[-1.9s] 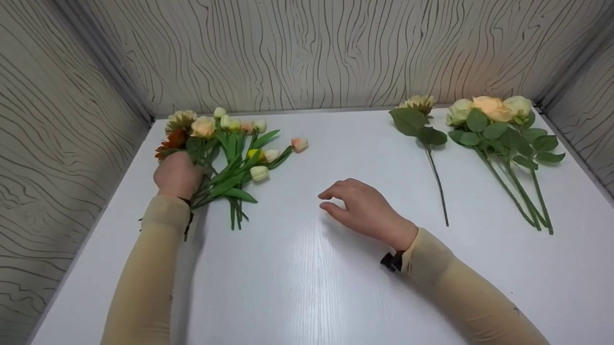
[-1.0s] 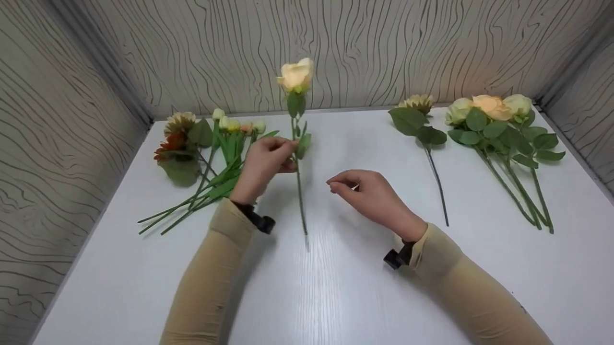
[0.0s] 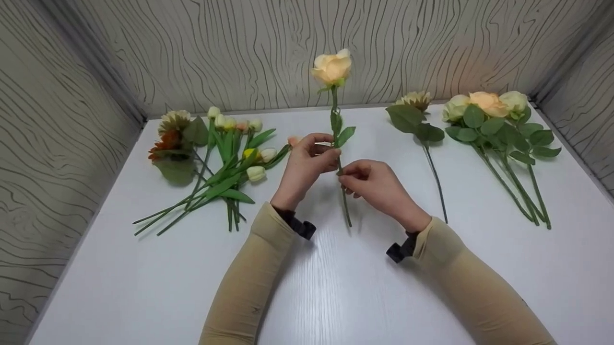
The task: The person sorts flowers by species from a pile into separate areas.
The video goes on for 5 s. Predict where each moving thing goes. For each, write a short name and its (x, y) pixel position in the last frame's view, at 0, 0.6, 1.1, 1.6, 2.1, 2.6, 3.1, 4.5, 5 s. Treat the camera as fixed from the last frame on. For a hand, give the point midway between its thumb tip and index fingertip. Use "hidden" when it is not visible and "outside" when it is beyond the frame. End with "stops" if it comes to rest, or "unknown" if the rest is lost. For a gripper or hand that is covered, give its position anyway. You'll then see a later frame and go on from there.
peach rose: (338, 139) (345, 128) (482, 109) (528, 144) stops
yellow tulip: (204, 190) (204, 190) (204, 190) (204, 190) (204, 190) (204, 190) (204, 190) (200, 162) (310, 133)
left hand: (345, 153) (352, 149) (425, 208) (441, 236) (439, 236) (433, 233) (320, 184) (206, 181) (316, 153)
right hand: (347, 186) (362, 177) (489, 152) (544, 172) (545, 180) (539, 162) (432, 167) (326, 205) (331, 193)

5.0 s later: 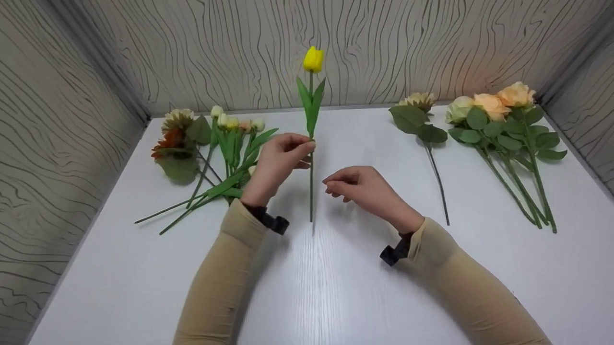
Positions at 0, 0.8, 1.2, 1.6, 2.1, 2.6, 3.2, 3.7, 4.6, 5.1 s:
yellow tulip: (312, 134) (329, 132) (329, 139) (339, 163) (344, 171) stops
white tulip: (201, 196) (201, 196) (201, 196) (201, 196) (201, 196) (201, 196) (201, 196) (200, 197) (338, 136) (363, 138)
left hand: (318, 154) (339, 155) (340, 161) (348, 177) (353, 183) (328, 177) (195, 205) (190, 214) (338, 173) (369, 190)
right hand: (333, 194) (335, 193) (347, 179) (369, 157) (366, 161) (356, 171) (317, 216) (319, 215) (354, 164) (367, 154)

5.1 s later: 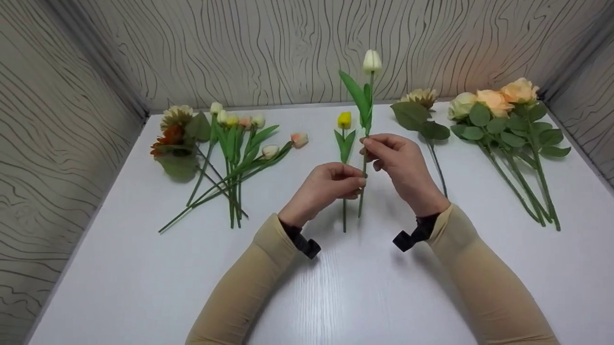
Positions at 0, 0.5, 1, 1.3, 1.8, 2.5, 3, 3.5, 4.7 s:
white tulip: (366, 135) (366, 136) (366, 162) (363, 165) stops
white and blush tulip: (218, 184) (218, 184) (218, 184) (218, 184) (218, 184) (218, 184) (217, 185) (212, 178) (367, 140)
left hand: (371, 188) (370, 190) (331, 151) (329, 150) (329, 151) (283, 177) (218, 198) (214, 195) (372, 174)
right hand: (369, 151) (372, 151) (371, 172) (369, 174) (369, 174) (353, 173) (321, 209) (326, 203) (373, 152)

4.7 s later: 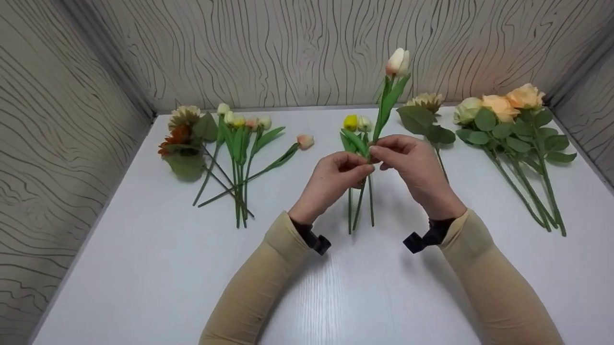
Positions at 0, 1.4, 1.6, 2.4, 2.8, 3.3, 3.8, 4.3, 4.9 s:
white and blush tulip: (375, 142) (366, 161) stops
cream sunflower: (203, 148) (203, 148) (203, 148) (203, 148) (203, 148) (203, 148) (206, 149) (200, 146) (316, 140)
left hand: (378, 176) (343, 149) (343, 150) (304, 159) (239, 181) (227, 182) (227, 174) (224, 163) (328, 175)
right hand: (380, 155) (374, 168) (372, 172) (381, 164) (334, 195) (313, 215) (315, 212) (318, 206) (354, 161)

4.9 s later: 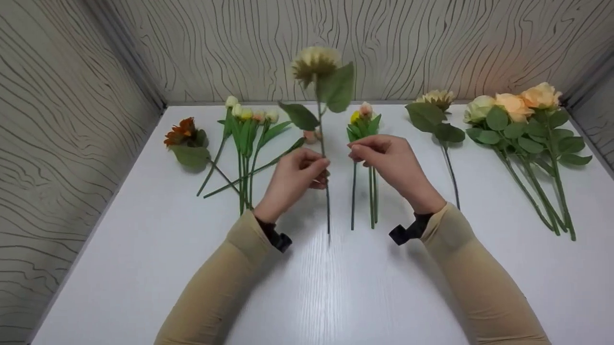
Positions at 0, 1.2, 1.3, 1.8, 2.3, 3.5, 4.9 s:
cream sunflower: (320, 134) (375, 119) (386, 117) (423, 144) (425, 152) stops
left hand: (332, 170) (379, 195) (381, 196) (390, 210) (388, 210) (321, 180) (220, 174)
right hand: (358, 156) (382, 143) (392, 141) (429, 157) (431, 165) (373, 168) (309, 202)

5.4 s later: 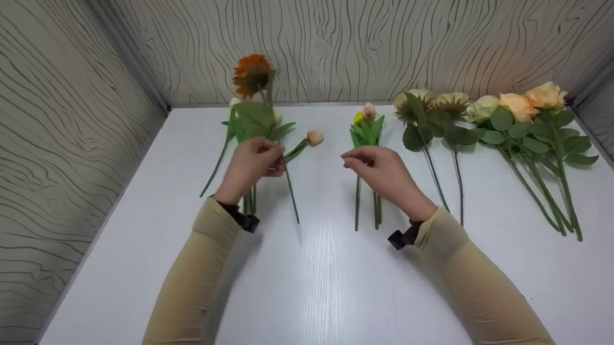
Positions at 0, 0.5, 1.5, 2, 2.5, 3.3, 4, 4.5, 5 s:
orange sunflower: (274, 134) (370, 140) (421, 121) (451, 137) (447, 144) stops
left hand: (291, 159) (376, 178) (404, 207) (422, 231) (419, 236) (414, 230) (292, 173) (242, 193) (248, 189)
right hand: (351, 169) (375, 154) (424, 138) (455, 150) (451, 155) (450, 137) (350, 182) (331, 205) (338, 194)

